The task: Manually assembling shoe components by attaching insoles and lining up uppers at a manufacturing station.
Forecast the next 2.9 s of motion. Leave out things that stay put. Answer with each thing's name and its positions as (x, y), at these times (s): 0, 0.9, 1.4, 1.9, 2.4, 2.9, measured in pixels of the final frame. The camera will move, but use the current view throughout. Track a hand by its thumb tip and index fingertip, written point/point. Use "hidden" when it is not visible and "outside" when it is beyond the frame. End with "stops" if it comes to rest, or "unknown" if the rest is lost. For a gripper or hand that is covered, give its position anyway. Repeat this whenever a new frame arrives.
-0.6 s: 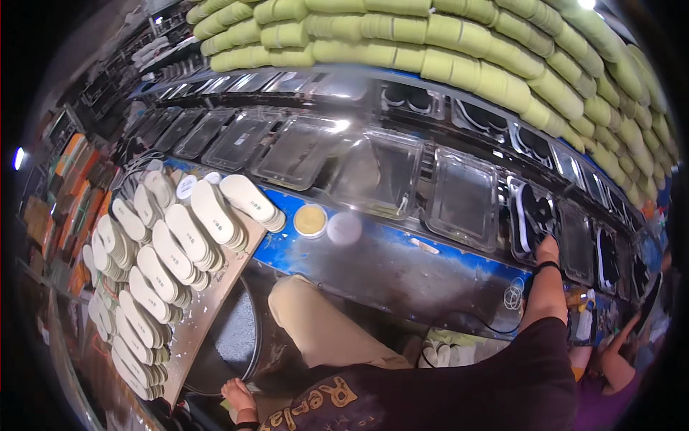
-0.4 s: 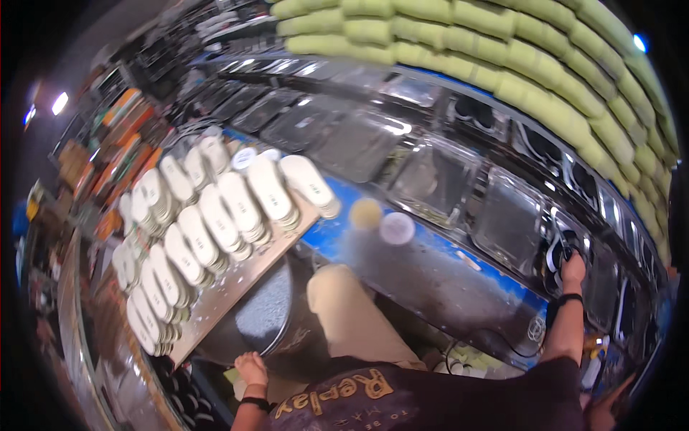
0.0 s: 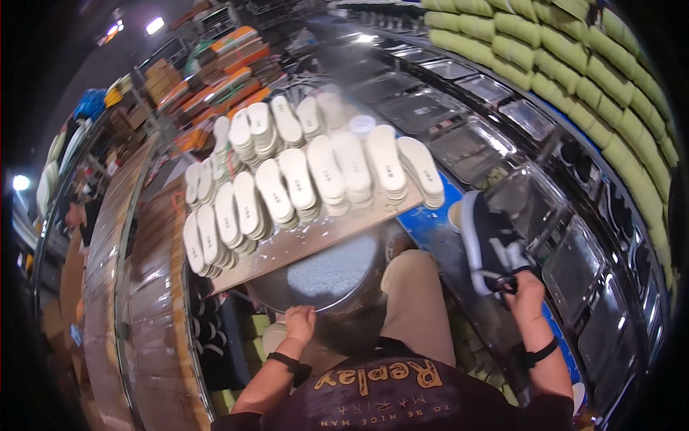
pair of black slip-on shoes with white soles: (491, 245) (314, 280) (302, 314) (291, 322) (310, 285) (306, 279)
black-handled scissors: (509, 281) (346, 300) (329, 292) (353, 295) (491, 310) hidden
left hand: (313, 311)/(313, 310) (327, 284)/(318, 294) (296, 317)/(298, 310) (289, 310)/(297, 309) (299, 295)/(302, 301) (257, 256)/(255, 250)
right hand: (507, 290)/(515, 280) (354, 312)/(353, 297) (326, 306)/(341, 292) (352, 298)/(370, 290) (495, 314)/(502, 304) (343, 254)/(345, 251)

